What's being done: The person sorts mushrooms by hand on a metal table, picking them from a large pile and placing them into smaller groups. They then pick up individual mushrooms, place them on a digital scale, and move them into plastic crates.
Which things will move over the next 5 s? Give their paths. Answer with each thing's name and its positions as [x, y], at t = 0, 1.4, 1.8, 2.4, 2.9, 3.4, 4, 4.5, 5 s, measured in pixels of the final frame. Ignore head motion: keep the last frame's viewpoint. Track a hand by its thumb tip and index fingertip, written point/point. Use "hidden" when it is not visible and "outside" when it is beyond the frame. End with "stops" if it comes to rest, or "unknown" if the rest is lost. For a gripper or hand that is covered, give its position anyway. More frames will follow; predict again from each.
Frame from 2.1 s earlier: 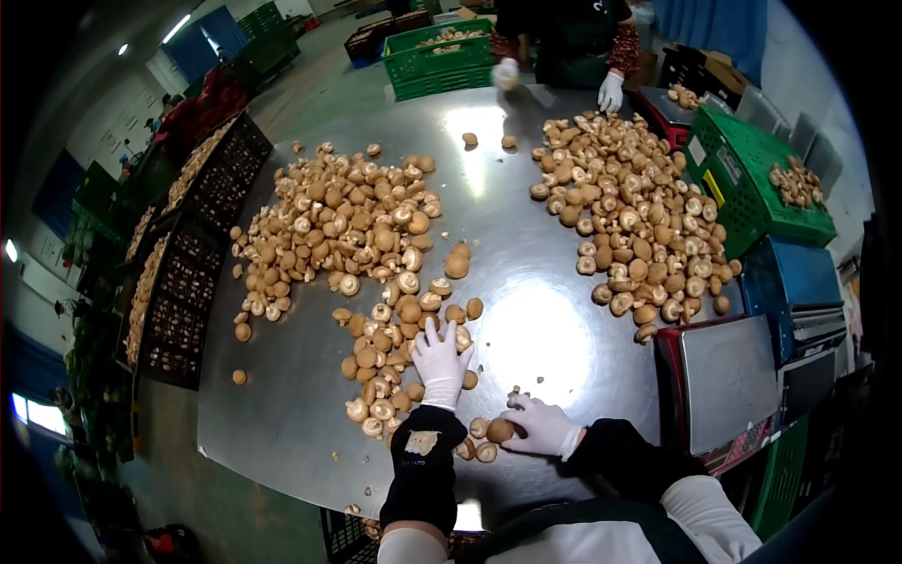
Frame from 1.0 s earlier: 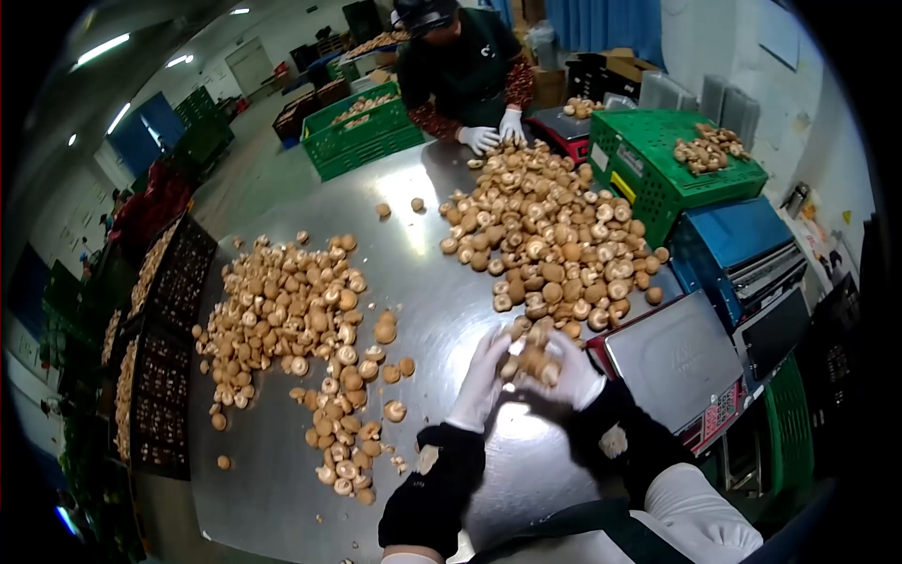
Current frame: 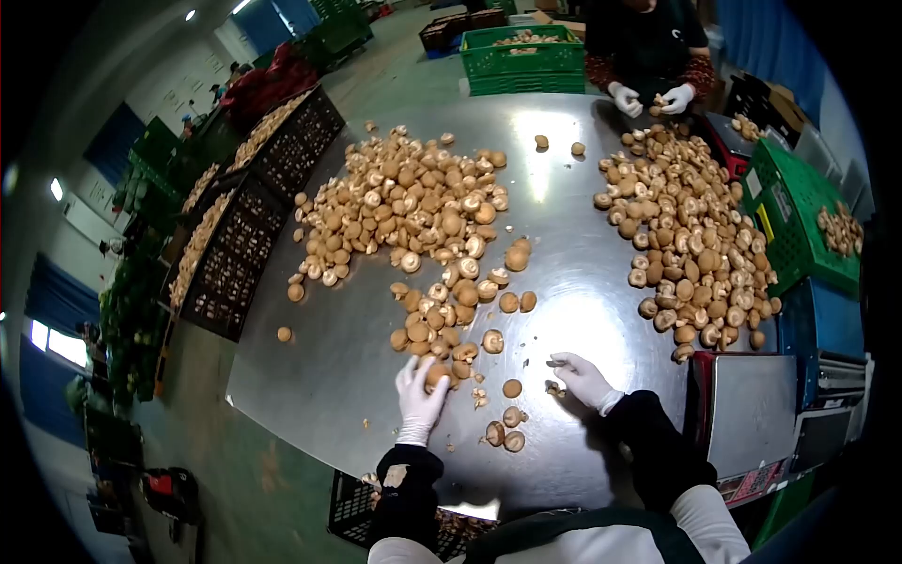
handful of brown mushrooms: hidden [509, 420] [516, 413] [557, 444] hidden hidden hidden hidden hidden
brown mushroom: hidden hidden [428, 430] [428, 430] [428, 430] [437, 428] [459, 452] [478, 451] hidden
brown mushroom: hidden hidden hidden hidden [555, 439] [546, 447] [489, 442] [501, 438] [661, 318]
left hand: [446, 381]/[431, 360] [460, 420]/[467, 395] [462, 419]/[465, 407] [563, 462]/[537, 420] [421, 446]/[405, 425] [441, 431]/[440, 415] [446, 451]/[454, 434] [486, 461]/[463, 431] [446, 463]/[425, 441]
right hand: [555, 372]/[550, 360] [522, 418]/[517, 411] [514, 414]/[507, 411] [581, 414]/[542, 421] [721, 265]/[687, 251] [547, 457]/[537, 442] [496, 438]/[491, 431] [507, 445]/[497, 427] [683, 317]/[668, 309]

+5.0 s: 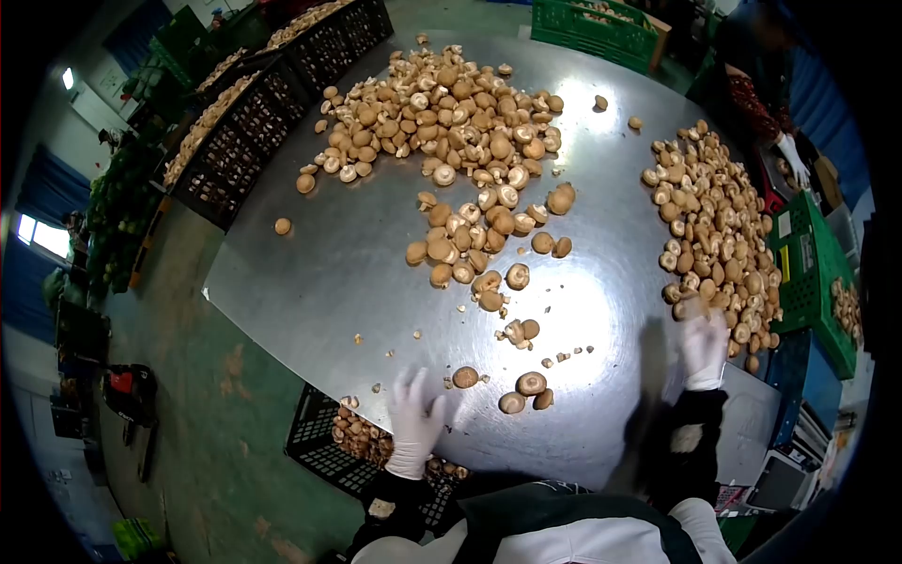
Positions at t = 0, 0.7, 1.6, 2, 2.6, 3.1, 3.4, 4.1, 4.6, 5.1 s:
heap of brown mushrooms: hidden hidden [474, 250] [483, 199] [519, 284] [542, 348] [540, 344] [526, 338] stops
large brown mushroom: hidden hidden hidden hidden hidden hidden hidden [525, 245] [526, 254] [459, 250]
brown mushroom: hidden hidden hidden hidden hidden hidden hidden [608, 246] [659, 241] hidden
left hand: [443, 401]/[426, 372] [468, 376]/[473, 357] [419, 194]/[414, 178] [452, 153]/[455, 143] [510, 232]/[514, 212] [554, 300]/[569, 282] [542, 288]/[557, 258] [513, 272]/[517, 243] [527, 267]/[534, 235] [445, 239]/[455, 230]
right hand: [710, 313]/[697, 300] [494, 425]/[485, 380] [556, 178]/[552, 171] [519, 141]/[507, 134] [551, 221]/[545, 202] [590, 313]/[589, 287] [588, 319]/[592, 294] [584, 279]/[596, 238] [652, 241]/[654, 233] [630, 248]/[635, 236]

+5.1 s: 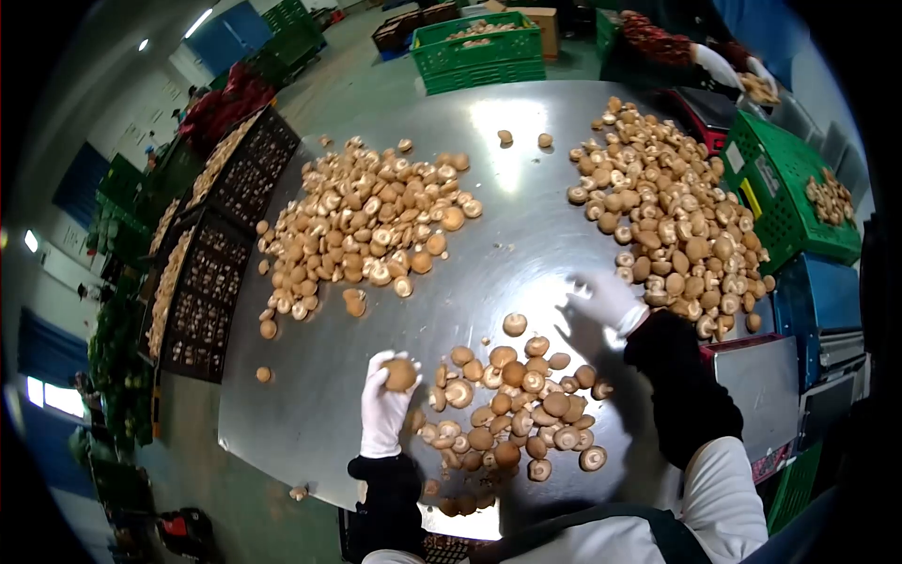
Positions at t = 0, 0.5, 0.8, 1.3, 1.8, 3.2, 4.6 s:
pair of brown mushrooms: hidden hidden [514, 487] [518, 507] [461, 511] hidden hidden
left hand: [382, 370]/[390, 356] [452, 491]/[455, 472] [533, 497]/[515, 461] [535, 515]/[517, 486] [477, 516]/[455, 484] [457, 411]/[438, 395] [476, 452]/[455, 428]
right hand: [570, 294]/[574, 276] [532, 402]/[532, 396] [530, 487]/[525, 476] [536, 495]/[532, 496] [509, 536]/[498, 533] [468, 405]/[439, 377] [549, 402]/[496, 419]

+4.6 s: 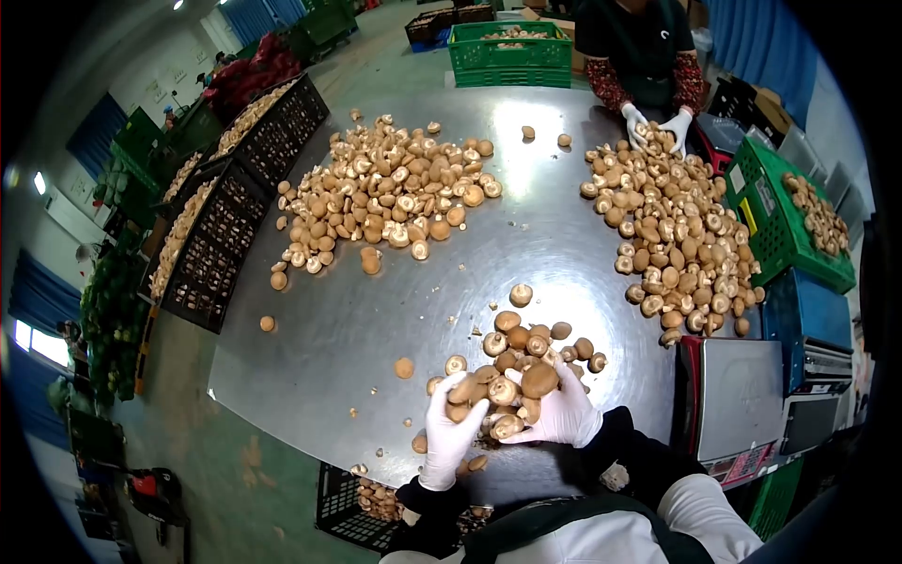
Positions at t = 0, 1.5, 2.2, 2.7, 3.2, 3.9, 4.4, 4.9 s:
handful of brown mushrooms: [524, 395] [611, 336] hidden hidden hidden hidden hidden hidden
handful of brown mushrooms: hidden hidden hidden [505, 302] [531, 293] [547, 412] [665, 292] hidden
brown mushroom: hidden hidden hidden [482, 400] [427, 386] hidden hidden hidden
small pale mushroom: hidden hidden hidden hidden hidden hidden [461, 435] [516, 456]
left hand: [481, 400]/[463, 374] [464, 392]/[449, 363] [422, 374]/[417, 361] [491, 408]/[479, 386] [425, 386]/[425, 372] [525, 428]/[520, 390] [446, 414]/[458, 397] [505, 449]/[503, 419]
right hand: [554, 355]/[503, 369] [640, 307]/[611, 300] [570, 302]/[563, 295] [503, 310]/[499, 290] [524, 304]/[534, 295] [577, 381]/[515, 396] [687, 301]/[656, 288] [521, 469]/[514, 456]

